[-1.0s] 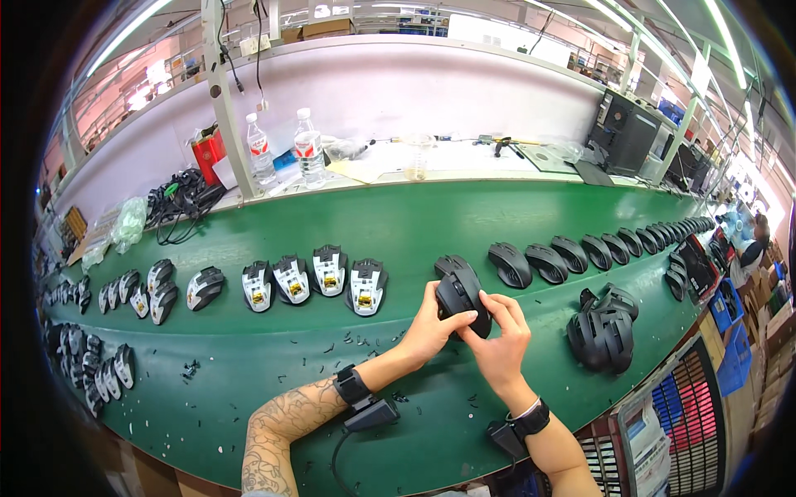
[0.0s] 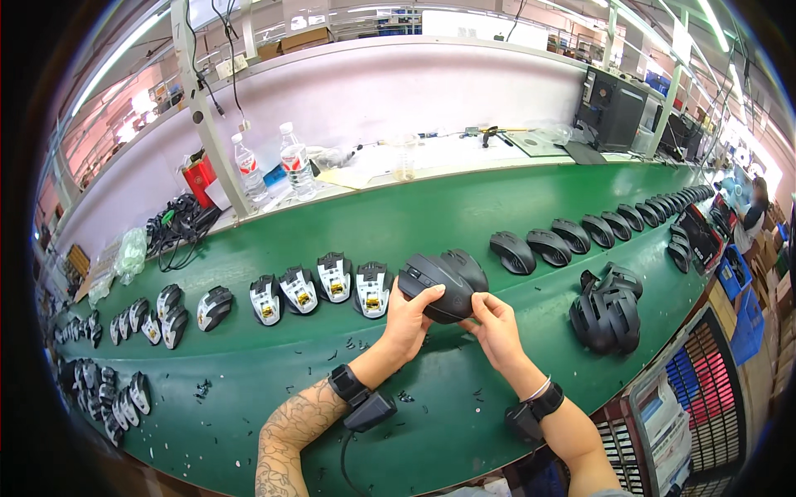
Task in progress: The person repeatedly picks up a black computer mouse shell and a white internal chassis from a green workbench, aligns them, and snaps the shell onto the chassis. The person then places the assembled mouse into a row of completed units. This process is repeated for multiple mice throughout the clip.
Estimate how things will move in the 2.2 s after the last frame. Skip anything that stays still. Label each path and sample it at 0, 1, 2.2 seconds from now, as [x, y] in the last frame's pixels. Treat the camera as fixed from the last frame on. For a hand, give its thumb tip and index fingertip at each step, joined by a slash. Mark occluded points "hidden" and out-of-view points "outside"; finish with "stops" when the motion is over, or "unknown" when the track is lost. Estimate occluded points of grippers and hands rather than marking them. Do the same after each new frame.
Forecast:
black computer mouse: [435, 287] [451, 279] [427, 275]
left hand: [433, 280]/[428, 269] [442, 288]/[447, 310] [459, 315]/[453, 293]
right hand: [478, 293]/[469, 305] [493, 282]/[476, 295] [537, 315]/[533, 283]

